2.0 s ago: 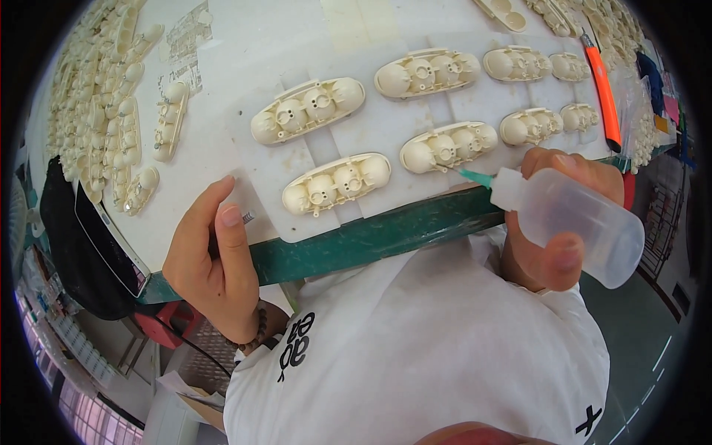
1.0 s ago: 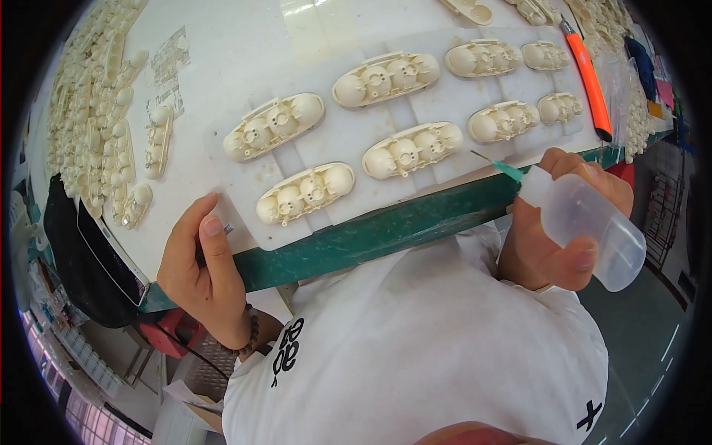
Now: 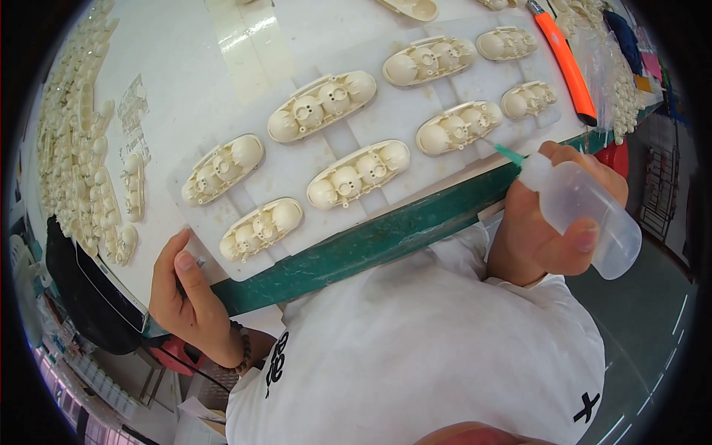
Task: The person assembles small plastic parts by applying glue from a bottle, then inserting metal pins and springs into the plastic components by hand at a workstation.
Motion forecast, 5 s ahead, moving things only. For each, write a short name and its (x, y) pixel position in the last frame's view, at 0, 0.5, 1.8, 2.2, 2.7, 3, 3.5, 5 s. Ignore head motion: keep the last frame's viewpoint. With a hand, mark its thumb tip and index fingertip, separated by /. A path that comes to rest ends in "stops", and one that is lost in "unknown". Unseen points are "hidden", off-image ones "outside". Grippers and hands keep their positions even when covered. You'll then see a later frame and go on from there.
translucent glue bottle with green needle tip: (583, 214) (581, 205) (612, 179) (627, 180) (641, 85) (621, 51) hidden hidden
stack of small silver metal pieces: (200, 263) (197, 263) hidden hidden hidden hidden (310, 269) (238, 221)
left hand: (176, 251)/(179, 232) (175, 252)/(174, 232) (171, 253)/(173, 234) (171, 250)/(176, 231) (168, 246)/(163, 226) (178, 279)/(174, 256) (308, 282)/(296, 267) (234, 238)/(226, 217)
right hand: (582, 230)/(574, 150) (572, 204)/(589, 146) (612, 173)/(610, 146) (625, 170)/(625, 145) (642, 88)/(657, 84) (617, 51)/(641, 53) (351, 259)/(300, 251) (279, 197)/(207, 215)

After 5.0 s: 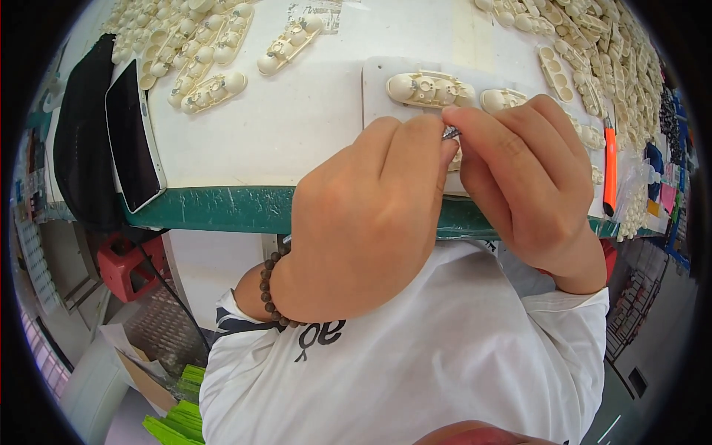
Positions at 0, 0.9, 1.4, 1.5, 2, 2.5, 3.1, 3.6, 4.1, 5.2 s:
stack of small silver metal pieces: (449, 133) (484, 185) (491, 182) (490, 185) (492, 186) (486, 190) (497, 198) (508, 190) (516, 208) (512, 194)
left hand: (429, 144)/(432, 125) (452, 194)/(461, 171) (483, 199)/(479, 177) (484, 203)/(482, 184) (486, 203)/(483, 179) (479, 209)/(474, 183) (494, 212)/(494, 187) (499, 205)/(498, 181) (498, 221)/(502, 192) (515, 201)/(513, 184)
right hand: (479, 140)/(457, 109) (521, 141)/(507, 99) (512, 186)/(508, 151) (513, 186)/(508, 156) (511, 186)/(514, 160) (521, 114)/(511, 89) (522, 205)/(515, 171) (526, 180)/(535, 155) (534, 199)/(538, 158) (526, 201)/(534, 173)

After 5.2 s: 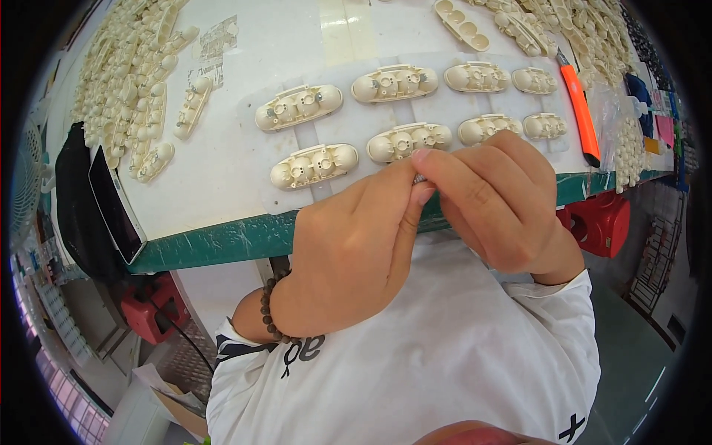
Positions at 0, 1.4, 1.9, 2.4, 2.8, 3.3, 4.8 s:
stack of small silver metal pieces: (419, 179) (434, 187) (435, 186) (426, 188) (425, 189) (429, 187) (442, 199)
left hand: (423, 187)/(417, 168) (433, 204)/(425, 185) (430, 205)/(421, 185) (426, 207)/(416, 190) (432, 200)/(428, 187) (431, 199)/(431, 190) (443, 208)/(443, 205)
right hand: (455, 180)/(429, 150) (506, 80)/(485, 45) (480, 74)/(445, 35) (493, 84)/(469, 56) (444, 198)/(441, 161) (455, 188)/(442, 160) (471, 194)/(465, 171)

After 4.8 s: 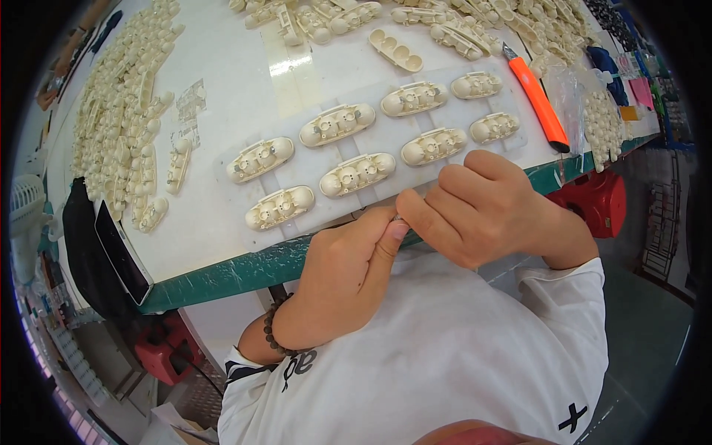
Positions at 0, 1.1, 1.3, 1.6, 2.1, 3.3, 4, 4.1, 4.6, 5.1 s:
stack of small silver metal pieces: (398, 218) (409, 212) (410, 214) (408, 210) (411, 215) (285, 249) (299, 249) (308, 261) (310, 261) (320, 254)
left hand: (399, 226)/(402, 223) (409, 225)/(412, 219) (410, 225)/(413, 218) (406, 225)/(408, 216) (400, 234)/(403, 216) (272, 266)/(295, 246) (294, 265)/(296, 253) (296, 272)/(303, 259) (308, 281)/(301, 274) (312, 270)/(308, 258)
right hand: (429, 209)/(414, 189) (433, 215)/(413, 183) (436, 215)/(416, 184) (500, 117)/(490, 94) (496, 158)/(483, 115) (316, 197)/(263, 184) (323, 205)/(277, 194) (317, 197)/(273, 187) (351, 251)/(285, 235) (349, 197)/(310, 185)

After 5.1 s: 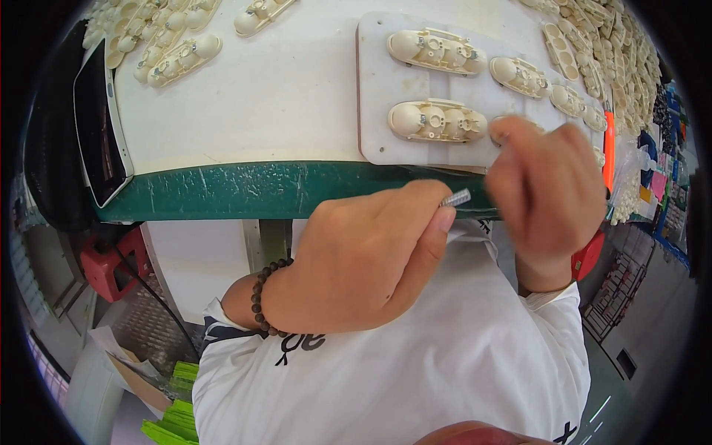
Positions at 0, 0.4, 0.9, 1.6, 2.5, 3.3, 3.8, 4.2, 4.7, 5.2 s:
stack of small silver metal pieces: (455, 199) (462, 210) (459, 204) (459, 198) (486, 186) (479, 195) stops
left hand: (435, 216)/(432, 199) (442, 222)/(449, 207) (440, 215)/(449, 204) (445, 205)/(454, 196) (479, 207)/(479, 194) (477, 211)/(473, 194) stops
right hand: (497, 150)/(489, 119) (524, 146)/(511, 98) (479, 139)/(472, 111) (473, 142)/(470, 114) (498, 185)/(502, 159) (497, 138)/(509, 103) (488, 137)/(489, 119) (491, 141)/(497, 126) (505, 148)/(518, 121) (502, 150)/(514, 128)

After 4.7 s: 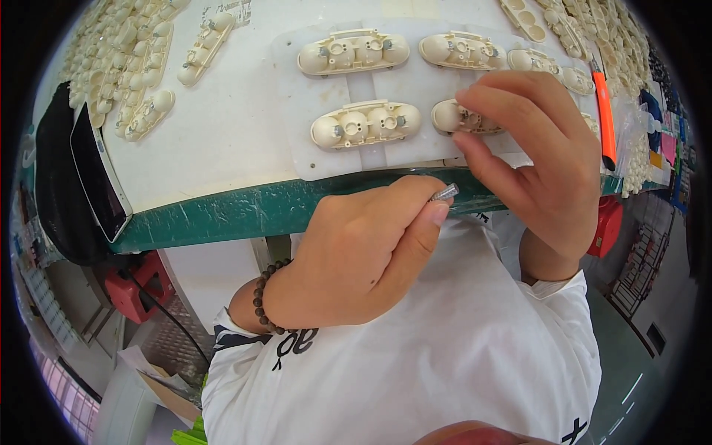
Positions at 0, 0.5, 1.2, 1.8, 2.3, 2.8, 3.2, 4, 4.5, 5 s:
stack of small silver metal pieces: (445, 194) (445, 192) (455, 192) (474, 188) (496, 183) (489, 178) (502, 184) (521, 189) (524, 186) (526, 183)
right hand: (474, 135)/(477, 103) (474, 138)/(476, 111) (480, 194)/(469, 163) (517, 133)/(522, 97) (502, 195)/(514, 161) (537, 134)/(548, 112) (511, 194)/(521, 161) (563, 141)/(578, 113) (525, 205)/(542, 167) (582, 152)/(590, 127)

